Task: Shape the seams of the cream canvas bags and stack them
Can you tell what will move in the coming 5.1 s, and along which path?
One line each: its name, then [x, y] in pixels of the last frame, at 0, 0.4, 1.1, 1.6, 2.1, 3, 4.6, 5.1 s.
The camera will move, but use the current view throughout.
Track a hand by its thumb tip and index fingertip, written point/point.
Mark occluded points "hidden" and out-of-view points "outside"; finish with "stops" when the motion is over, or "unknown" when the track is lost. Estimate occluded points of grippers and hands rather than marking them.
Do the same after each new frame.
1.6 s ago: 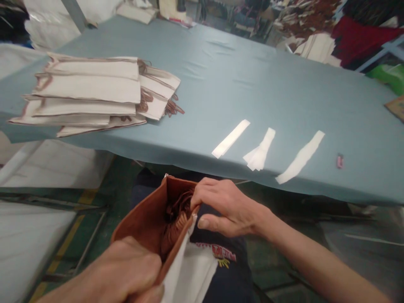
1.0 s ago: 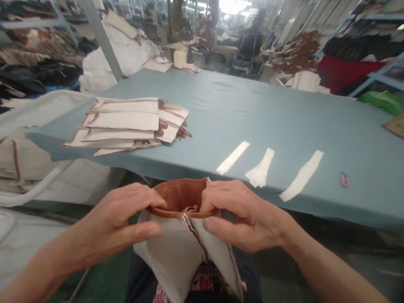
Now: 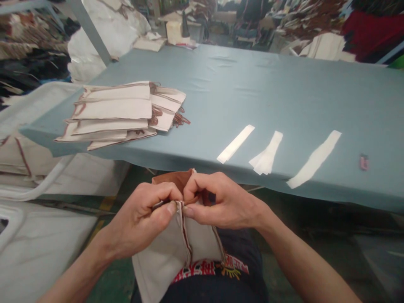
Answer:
cream canvas bag with brown lining: [177, 236] [177, 241] [166, 240] [155, 244] [160, 249] [168, 217] [171, 223] [172, 222]
left hand: [175, 200]/[171, 220] [173, 206]/[167, 223] [158, 213]/[164, 226] [154, 218]/[159, 233] [160, 225]/[154, 246] [167, 195]/[163, 210] [145, 211]/[168, 211] [149, 212]/[170, 212]
right hand: [182, 213]/[193, 209] [182, 210]/[191, 210] [172, 211]/[177, 210] [160, 220]/[171, 217] [169, 223]/[173, 228] [180, 198]/[178, 198] [173, 208]/[174, 213] [171, 208]/[173, 213]

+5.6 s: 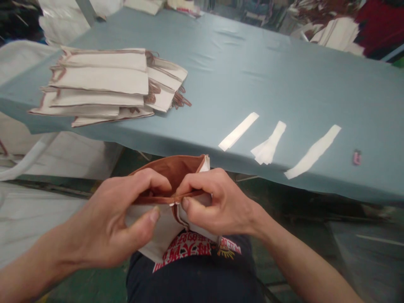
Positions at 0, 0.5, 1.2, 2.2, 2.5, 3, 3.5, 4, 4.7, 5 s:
cream canvas bag with brown lining: [172, 209] [173, 210] [181, 200] [163, 193] [171, 207] [191, 221] [202, 220] [203, 215] [186, 227] [186, 232]
left hand: [153, 202]/[164, 200] [154, 197]/[165, 205] [171, 205]/[159, 227] [173, 212]/[140, 232] [139, 207]/[115, 240] [155, 194]/[163, 192] [187, 183]/[187, 203] [185, 182]/[180, 207] [170, 188]/[169, 214] [175, 196]/[168, 215]
right hand: [192, 204]/[181, 213] [190, 200]/[178, 205] [181, 201]/[195, 214] [183, 175]/[186, 195] [189, 178]/[192, 185] [186, 209]/[198, 215] [198, 190]/[211, 195] [185, 199]/[205, 192] [171, 201]/[191, 199] [177, 201]/[192, 203]

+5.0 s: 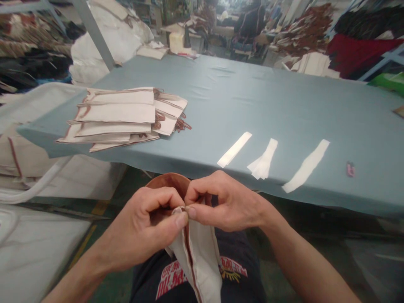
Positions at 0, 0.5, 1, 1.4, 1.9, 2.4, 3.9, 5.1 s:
cream canvas bag with brown lining: [191, 242] [197, 239] [199, 236] [195, 236] [187, 238] [188, 244] [183, 232] [173, 231]
left hand: [180, 211]/[175, 229] [177, 212]/[180, 227] [185, 209]/[177, 228] [180, 215]/[173, 232] [171, 208]/[166, 228] [174, 212]/[159, 236] [171, 203]/[159, 214] [179, 205]/[167, 214]
right hand: [183, 215]/[195, 217] [189, 209]/[201, 213] [192, 210]/[201, 215] [189, 208]/[189, 213] [184, 197]/[183, 209] [165, 231]/[186, 214] [171, 208]/[192, 203] [178, 208]/[191, 206]

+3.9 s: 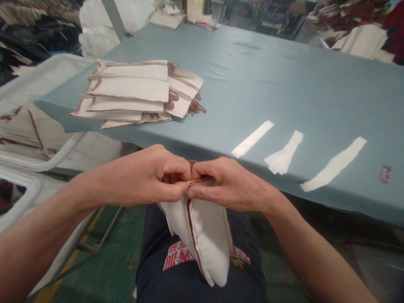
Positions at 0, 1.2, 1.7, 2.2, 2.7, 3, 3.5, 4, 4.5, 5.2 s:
cream canvas bag with brown lining: [197, 220] [186, 217] [201, 214] [204, 211] [200, 211] [198, 209] [196, 211] [191, 216] [200, 214] [197, 200]
left hand: [185, 188]/[172, 199] [195, 192]/[181, 199] unknown
right hand: [184, 193]/[207, 190] [193, 195]/[205, 193] [194, 203]/[208, 190] [198, 194]/[205, 192] [202, 187]/[207, 190] [194, 192]/[198, 192] [195, 198]/[199, 198] [202, 200]/[202, 207] [211, 201]/[209, 211] [258, 201]/[250, 217]

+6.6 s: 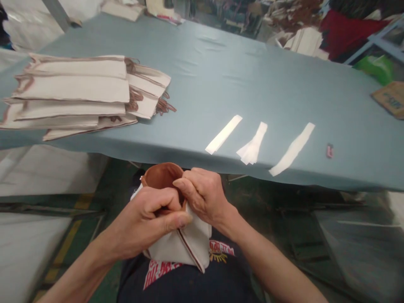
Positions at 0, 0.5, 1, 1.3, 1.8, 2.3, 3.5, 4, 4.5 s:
cream canvas bag with brown lining: [176, 223] [177, 213] [186, 223] [187, 237] [179, 234] [184, 224] [180, 224] [173, 236] [171, 229]
left hand: [184, 211]/[162, 227] [171, 200]/[166, 218] unknown
right hand: [170, 181]/[183, 199] [176, 177]/[187, 191] [191, 200]/[205, 191] [172, 221]/[197, 206] [171, 220]/[187, 185] [174, 200]/[189, 189] [175, 200]/[189, 193] [171, 198]/[187, 199] [170, 195]/[184, 196]

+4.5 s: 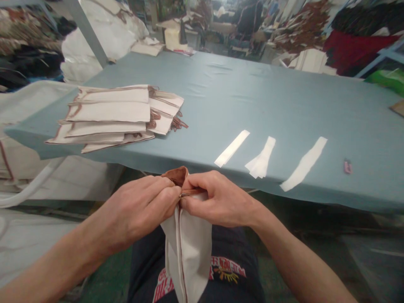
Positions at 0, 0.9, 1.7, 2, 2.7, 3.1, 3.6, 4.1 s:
cream canvas bag with brown lining: [186, 234] [191, 230] [176, 189] [183, 203] [185, 197] [188, 201] [198, 185] [205, 177]
right hand: [185, 202]/[197, 204] [192, 198]/[203, 203] [183, 190]/[183, 190] [197, 203]/[193, 202] [190, 199]/[193, 198] [199, 207]/[196, 199] [219, 190]/[217, 187] [219, 164]/[219, 162]

